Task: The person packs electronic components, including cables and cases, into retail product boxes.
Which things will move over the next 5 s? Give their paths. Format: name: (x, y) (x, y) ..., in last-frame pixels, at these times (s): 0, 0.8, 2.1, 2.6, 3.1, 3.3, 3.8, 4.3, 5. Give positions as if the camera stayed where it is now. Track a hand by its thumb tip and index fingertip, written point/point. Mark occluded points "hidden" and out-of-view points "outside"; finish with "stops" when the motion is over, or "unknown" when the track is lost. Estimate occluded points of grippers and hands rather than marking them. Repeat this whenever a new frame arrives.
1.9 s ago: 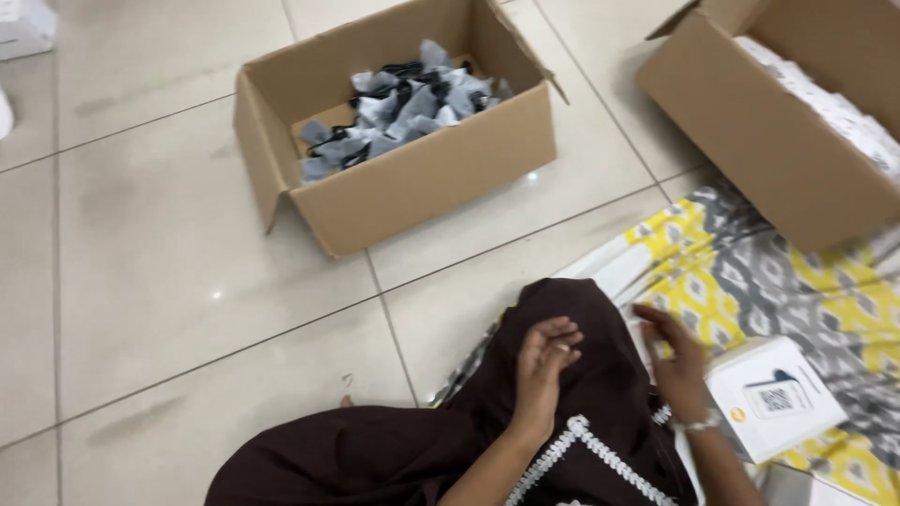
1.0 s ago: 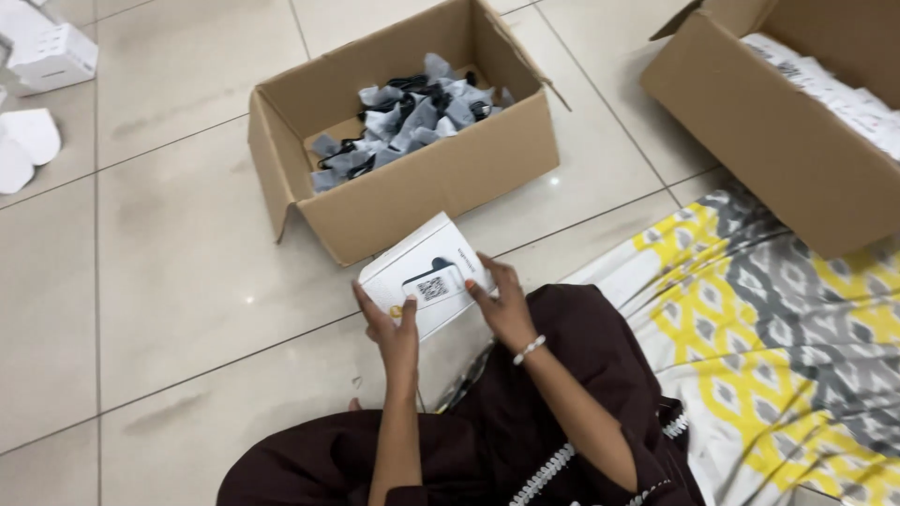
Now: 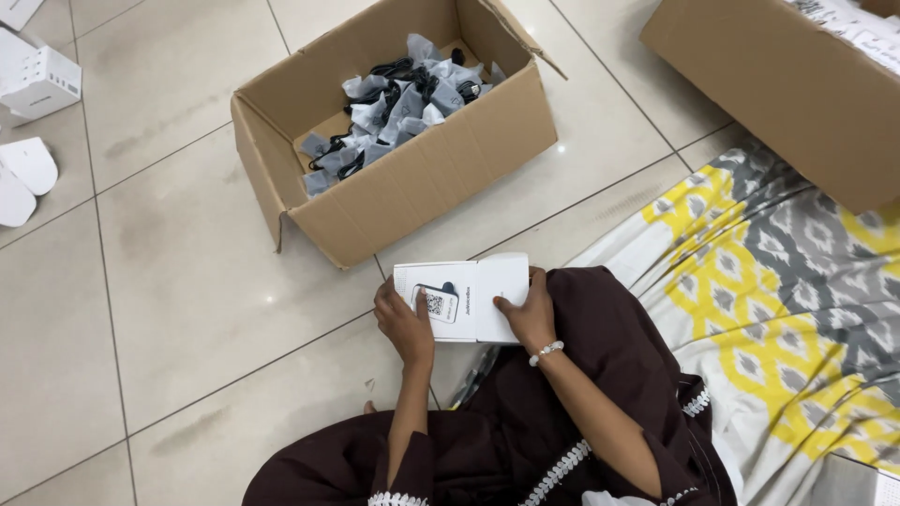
white retail box with QR code picture: (450, 301) (413, 293) (413, 310) (416, 306) (413, 310) (417, 310) (417, 310) (415, 295) (421, 292)
wrapped charger with black cable: hidden hidden hidden hidden hidden hidden hidden (422, 293) (438, 305)
left hand: (423, 292)/(389, 277) (463, 331)/(452, 308) (363, 325)/(310, 331) (426, 342)/(410, 303) (423, 335)/(411, 297) (424, 362)/(409, 299) (417, 331)/(411, 306) (399, 320)/(389, 308) (407, 323)/(396, 310)
right hand: (495, 297)/(523, 272) (484, 300)/(464, 295) (442, 352)/(429, 339) (452, 335)/(445, 333) (429, 327)/(431, 313) (432, 311)/(435, 301) (420, 294)/(430, 293) (444, 319)/(447, 310) (436, 299)/(435, 295)

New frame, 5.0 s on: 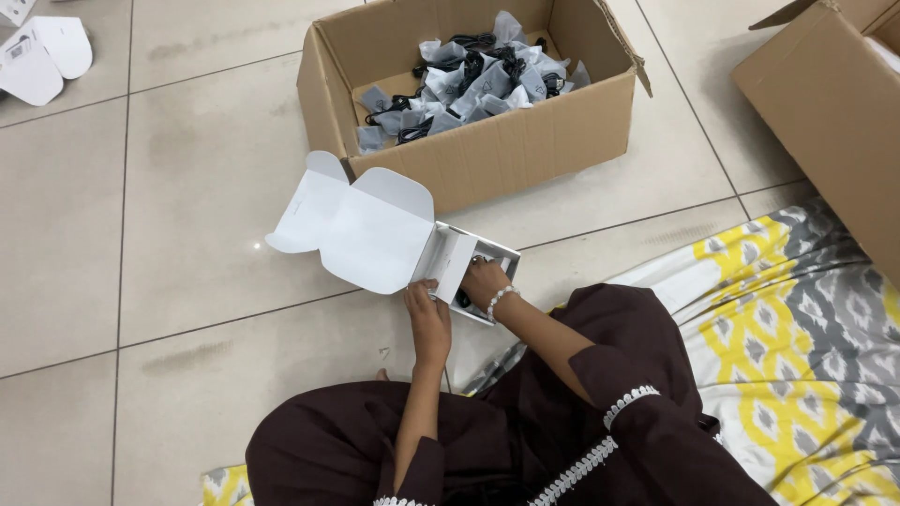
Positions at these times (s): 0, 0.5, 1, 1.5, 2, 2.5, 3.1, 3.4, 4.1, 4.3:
white retail box with QR code picture: (464, 271) (461, 272) (463, 270) (455, 289) (445, 340) (420, 305) (470, 309) (468, 301) (461, 257) (461, 283)
wrapped charger with black cable: (468, 290) (548, 251) hidden hidden hidden hidden hidden hidden hidden hidden
left hand: (441, 299)/(434, 284) (464, 307)/(445, 266) (499, 285)/(469, 258) (469, 300)/(455, 261) (417, 317)/(352, 314) (382, 308)/(351, 303) (450, 321)/(450, 319) (437, 318)/(423, 303) (452, 330)/(436, 287) (440, 322)/(418, 298)
right hand: (467, 283)/(465, 279) (548, 230)/(540, 237) (503, 225)/(506, 196) (504, 282)/(497, 260) (464, 324)/(481, 279) (407, 270)/(389, 229) (504, 306)/(501, 269) (500, 310)/(507, 253) (512, 316)/(499, 273) (505, 302)/(498, 260)

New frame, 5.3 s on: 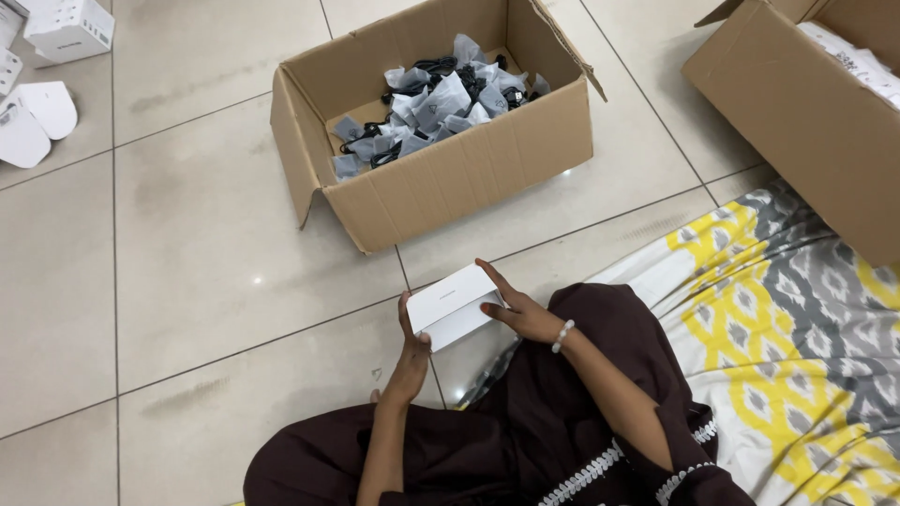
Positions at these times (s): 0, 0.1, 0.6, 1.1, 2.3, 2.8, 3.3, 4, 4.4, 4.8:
white retail box with QR code picture: (454, 305) (454, 311) (453, 321) (415, 309) hidden hidden hidden hidden hidden hidden
white retail box with QR code picture: hidden hidden hidden hidden hidden hidden outside outside outside (859, 386)
white retail box with QR code picture: hidden hidden hidden hidden hidden hidden hidden outside outside (813, 314)
left hand: (421, 337)/(402, 295) (446, 340)/(402, 304) (467, 355)/(405, 334) (448, 397)/(428, 371) (497, 409)/(498, 391) (436, 388)/(430, 369) (817, 418)/(807, 384) outside/(823, 501) outside/(857, 434) (848, 340)/(795, 315)
right hand: (486, 310)/(481, 261) (494, 318)/(482, 267) (491, 304)/(472, 267) (503, 260)/(502, 256) (558, 383)/(551, 368) (606, 349)/(601, 337) outside outside outside outside

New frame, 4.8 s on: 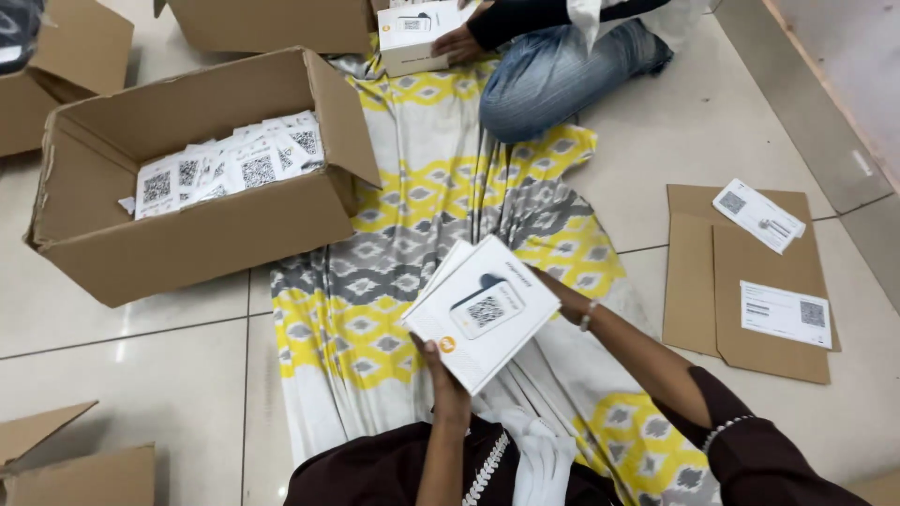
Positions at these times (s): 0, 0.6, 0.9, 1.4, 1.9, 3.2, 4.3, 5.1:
white retail box with QR code picture: (485, 312) (437, 310) (432, 313) (308, 403) outside outside outside outside
white retail box with QR code picture: (442, 277) (434, 292) (431, 300) (426, 312) stops
left hand: (429, 343)/(415, 329) (389, 314)/(409, 315) (372, 343)/(359, 344) (274, 478)/(258, 456) outside outside outside outside
right hand: (523, 275)/(512, 272) (486, 287)/(472, 294) (492, 280)/(481, 283) (361, 365)/(357, 327) outside outside outside outside

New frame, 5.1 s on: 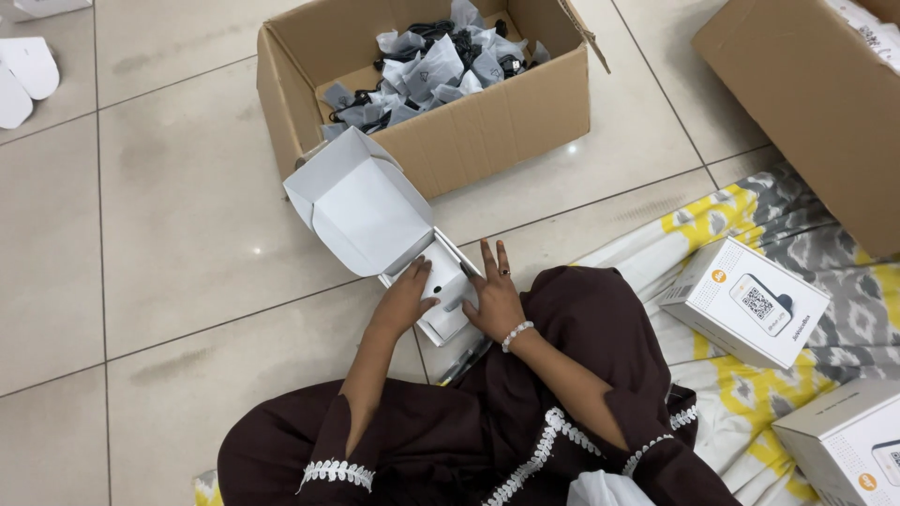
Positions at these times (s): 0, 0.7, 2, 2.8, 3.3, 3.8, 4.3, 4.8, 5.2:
wrapped charger with black cable: hidden hidden hidden hidden hidden hidden (430, 282) (506, 202) hidden
left hand: (439, 305)/(428, 264) (456, 329)/(433, 261) (432, 332)/(427, 279) (443, 323)/(433, 280) (405, 292)/(402, 277) (400, 273)/(395, 273) (400, 271)/(395, 273) (399, 281)/(395, 273) (396, 281)/(392, 271)
right hand: (467, 304)/(474, 283) (452, 312)/(453, 303) (435, 284)/(437, 281) (435, 278)/(441, 278) (473, 272)/(470, 264) (434, 275)/(433, 261) (438, 278)/(436, 274) (503, 172)/(492, 177) (463, 206)/(460, 201)

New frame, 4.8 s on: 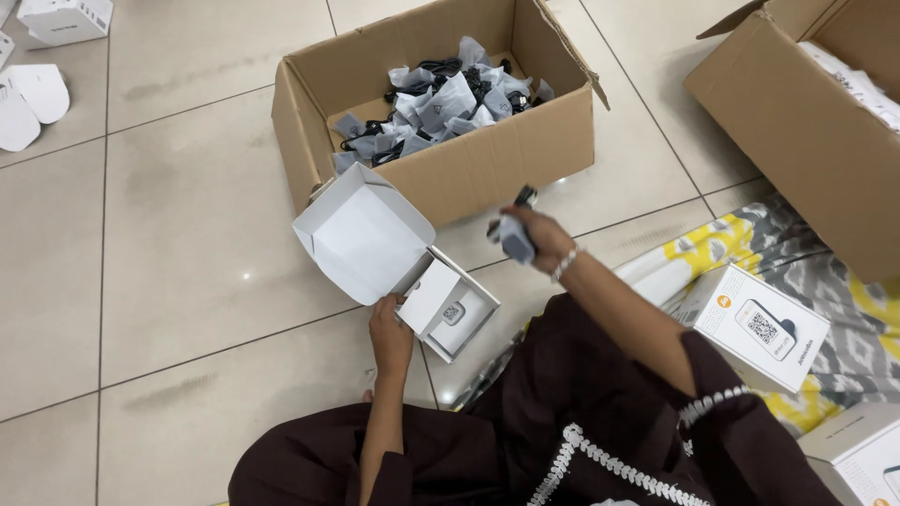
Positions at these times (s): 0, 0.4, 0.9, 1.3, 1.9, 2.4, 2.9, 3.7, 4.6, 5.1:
white retail box with QR code picture: (444, 302) (441, 298) (441, 300) (438, 305) (445, 304) (439, 304) (438, 317) (428, 315) (437, 306) (436, 302)
left hand: (408, 309)/(404, 300) (405, 309)/(401, 299) (406, 302)/(401, 296) (411, 304)/(405, 297) (450, 337)/(432, 293) (455, 328)/(391, 279) (398, 299)/(311, 298) (410, 336)/(408, 332) (435, 369)/(385, 311) (428, 340)/(394, 306)
right hand: (510, 203)/(499, 207) (473, 236)/(470, 231) (450, 337)/(452, 324) (463, 334)/(451, 318) (492, 337)/(482, 330) (475, 321)/(461, 288) (446, 280)/(466, 224) (464, 312)/(460, 296) (494, 351)/(461, 295) (476, 321)/(468, 271)

